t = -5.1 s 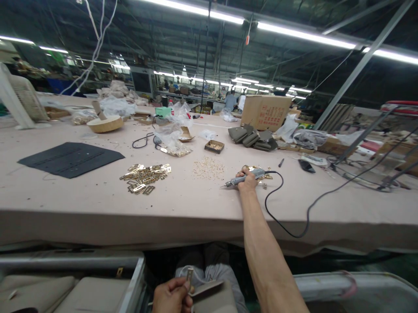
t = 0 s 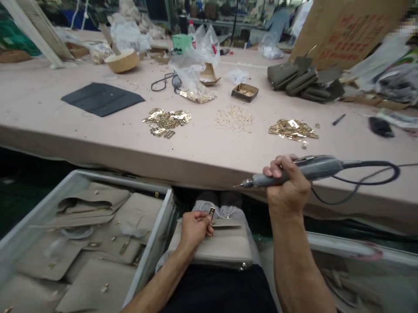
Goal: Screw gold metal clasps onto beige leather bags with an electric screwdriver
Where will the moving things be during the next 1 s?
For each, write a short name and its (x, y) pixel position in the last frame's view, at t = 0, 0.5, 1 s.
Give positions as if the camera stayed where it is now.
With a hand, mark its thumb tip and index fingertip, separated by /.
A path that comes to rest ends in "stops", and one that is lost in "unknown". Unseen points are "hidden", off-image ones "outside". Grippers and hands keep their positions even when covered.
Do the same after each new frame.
grey electric screwdriver: (294, 173) (244, 195) (236, 196)
right hand: (282, 158)/(291, 159) (229, 184)/(234, 186) (219, 187)/(224, 189)

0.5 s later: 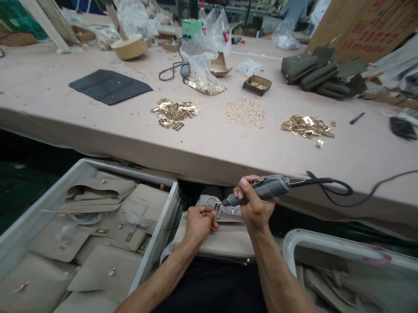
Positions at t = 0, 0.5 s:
grey electric screwdriver: (258, 191) (249, 192)
right hand: (242, 180)/(247, 182) (231, 182)/(235, 185)

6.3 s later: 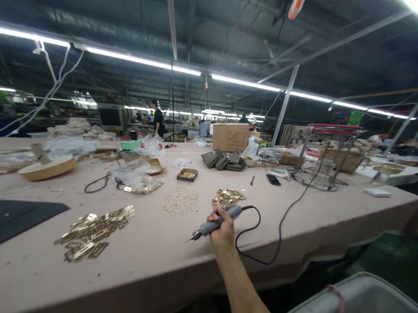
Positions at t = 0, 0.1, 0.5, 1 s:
grey electric screwdriver: (217, 223) (220, 236) (207, 312) outside
right hand: (220, 205)/(224, 207) (219, 222)/(225, 223) (192, 301)/(204, 294) outside

